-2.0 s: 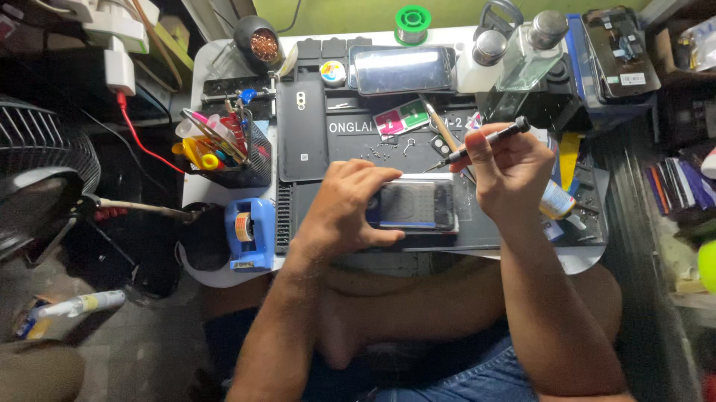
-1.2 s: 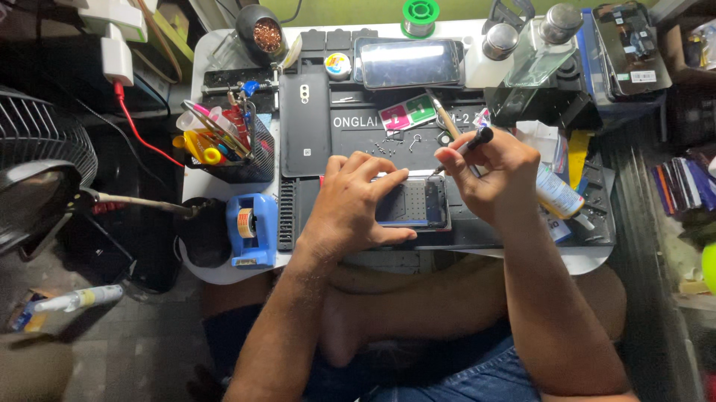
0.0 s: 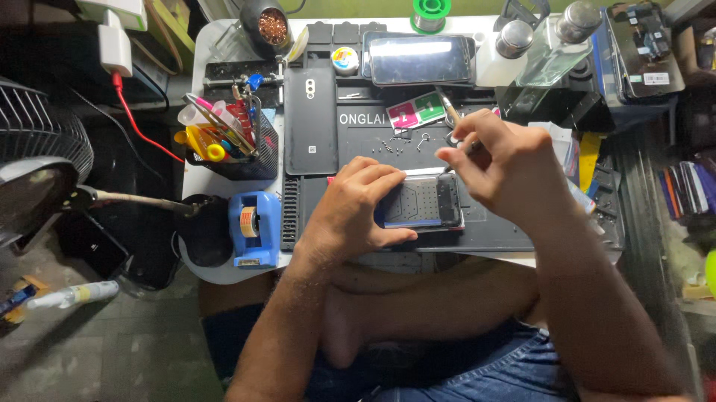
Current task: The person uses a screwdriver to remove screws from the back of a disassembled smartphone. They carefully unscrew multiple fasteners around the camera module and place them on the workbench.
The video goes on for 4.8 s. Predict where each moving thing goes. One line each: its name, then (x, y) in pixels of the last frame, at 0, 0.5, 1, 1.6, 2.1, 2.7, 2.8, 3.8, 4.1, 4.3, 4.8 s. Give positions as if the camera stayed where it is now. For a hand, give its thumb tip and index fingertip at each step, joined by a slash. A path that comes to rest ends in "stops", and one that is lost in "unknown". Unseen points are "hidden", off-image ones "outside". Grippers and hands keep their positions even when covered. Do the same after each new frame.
black and silver precision screwdriver: (470, 148) (469, 156) (468, 154) (466, 157) (471, 156) (508, 155) (511, 155) (522, 165) (513, 159) (505, 166) (492, 177)
left hand: (410, 234)/(404, 178) (366, 150)/(374, 144) (370, 152)/(368, 153) (414, 167)/(411, 169) (421, 179)/(417, 177) (429, 164)/(427, 162) (428, 162)/(429, 161) (442, 175)/(446, 182) (429, 247)/(431, 181) (432, 240)/(426, 178) (432, 241)/(423, 175)
right hand: (444, 156)/(450, 139) (447, 156)/(449, 143) (455, 147)/(453, 138) (447, 157)/(452, 140) (450, 170)/(448, 139) (491, 160)/(528, 130) (490, 159)/(523, 130) (498, 177)/(549, 132) (494, 158)/(526, 127) (481, 169)/(504, 137) (469, 181)/(483, 152)

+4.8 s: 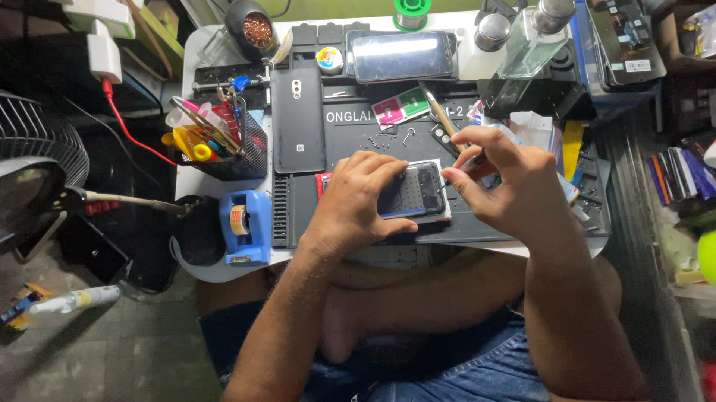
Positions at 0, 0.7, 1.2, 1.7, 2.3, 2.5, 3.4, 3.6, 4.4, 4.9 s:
black and silver precision screwdriver: (469, 166) (467, 172) (466, 172) (465, 172) (463, 172) (464, 173) (462, 171) (461, 172) (491, 153) (487, 153)
left hand: (417, 233)/(406, 168) (362, 148)/(362, 140) (358, 138)/(358, 145) (366, 144)/(357, 144) (343, 145)/(355, 149) (344, 143)/(356, 147) (348, 155)/(357, 152) (375, 147)/(376, 152) (401, 160)/(406, 151) (416, 170)/(413, 157)
right hand: (448, 172)/(459, 142) (441, 177)/(460, 159) (440, 177)/(459, 158) (437, 177)/(461, 160) (442, 183)/(448, 155) (452, 184)/(447, 147) (441, 180)/(456, 156) (442, 181)/(453, 165) (466, 147)/(494, 123) (470, 147)/(501, 126)

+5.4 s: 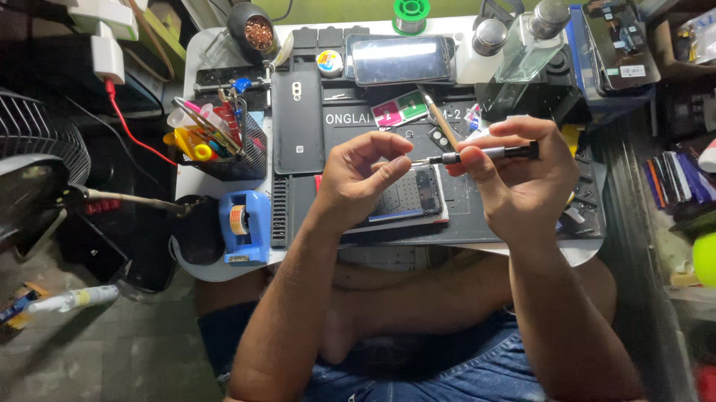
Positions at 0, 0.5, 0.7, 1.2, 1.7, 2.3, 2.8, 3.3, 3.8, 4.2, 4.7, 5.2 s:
black and silver precision screwdriver: (478, 155) (486, 158) (480, 163) (479, 163) (482, 156) (485, 154) (491, 160) (479, 168) (480, 169) (488, 166) (458, 192) (451, 200)
left hand: (409, 162)/(409, 151) (407, 162)/(410, 149) (409, 163)/(412, 151) (409, 164)/(412, 151) (415, 173)/(417, 162) (416, 167)/(424, 159) (417, 162)/(422, 162) (415, 155)/(421, 158) (416, 153)/(423, 162) (383, 152)/(400, 153) (351, 142)/(359, 145) (362, 136)/(344, 163)
right hand: (466, 149)/(494, 135) (471, 156)/(505, 144) (463, 158)/(498, 148) (463, 167)/(497, 147) (454, 170)/(506, 121) (461, 160)/(513, 120) (466, 162)/(520, 135) (461, 170)/(514, 160) (457, 173)/(505, 162) (469, 167)/(518, 137) (440, 199)/(440, 168) (425, 217)/(442, 184)

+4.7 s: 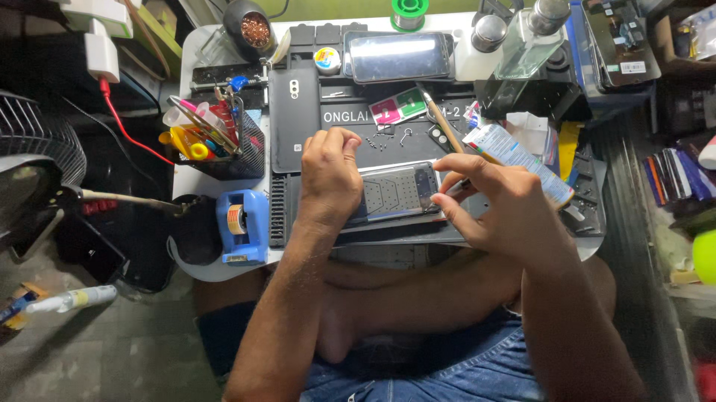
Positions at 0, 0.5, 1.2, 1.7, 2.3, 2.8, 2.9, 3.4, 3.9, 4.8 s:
black and silver precision screwdriver: (456, 191) (449, 199) (449, 193) (450, 195) (449, 197) (448, 198) (448, 198) (471, 173) (480, 165) (488, 184)
left hand: (349, 141)/(356, 144) (359, 135)/(341, 162) (359, 140)/(372, 141) (363, 138)/(362, 144) (356, 134)/(361, 138) (383, 160)/(385, 153) (391, 168)/(391, 158) (409, 180)/(401, 179) (412, 180)/(408, 174) (416, 208)/(409, 175)
right hand: (439, 198)/(438, 167) (423, 216)/(440, 183) (431, 202)/(434, 183) (434, 204)/(434, 184) (426, 204)/(440, 184) (424, 206)/(440, 182) (430, 212)/(420, 181) (437, 191)/(443, 157) (463, 160)/(495, 132) (463, 187)/(484, 145)

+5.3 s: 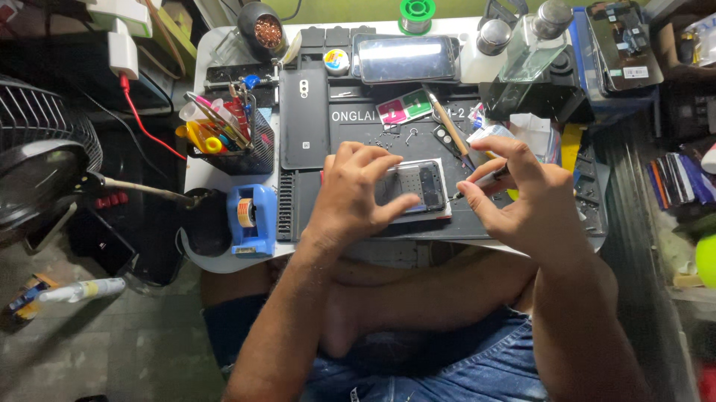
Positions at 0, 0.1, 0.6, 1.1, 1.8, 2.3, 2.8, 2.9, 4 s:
black and silver precision screwdriver: (483, 182) (482, 182) (474, 187) (470, 195) stops
left hand: (414, 192)/(400, 161) (420, 216)/(403, 166) (417, 226)/(403, 165) (417, 227)/(404, 167) (376, 142)/(372, 142) (373, 134)/(365, 138) (390, 160)/(393, 165) (394, 163)/(397, 167) (407, 183)/(410, 173)
right hand: (464, 184)/(475, 147) (461, 184)/(475, 147) (456, 191)/(466, 156) (448, 200)/(455, 170) (450, 206)/(454, 167) (443, 205)/(455, 178) (442, 201)/(459, 173) (459, 208)/(444, 182) (453, 204)/(454, 180)

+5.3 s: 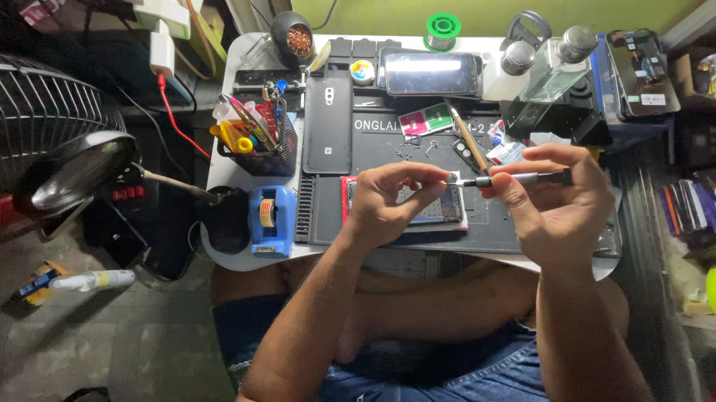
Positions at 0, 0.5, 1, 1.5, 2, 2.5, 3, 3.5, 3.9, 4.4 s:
black and silver precision screwdriver: (511, 180) (502, 151) (510, 153) (497, 155) (485, 158) (480, 153) stops
left hand: (443, 187)/(445, 178) (437, 183)/(442, 169) (452, 187)/(456, 160) (452, 231)/(434, 174) (443, 212)/(423, 159) (392, 155)/(404, 148) (395, 156)/(396, 160) (393, 150)/(386, 152) (414, 142)/(400, 156) (421, 167)/(421, 165)
right hand: (499, 175)/(529, 157) (472, 165)/(505, 118) (484, 157)/(529, 113) (475, 159)/(496, 123) (460, 161)/(478, 127) (461, 160)/(475, 134) (461, 162)/(470, 145) (458, 162)/(474, 145) (456, 166)/(454, 133) (463, 166)/(464, 139)

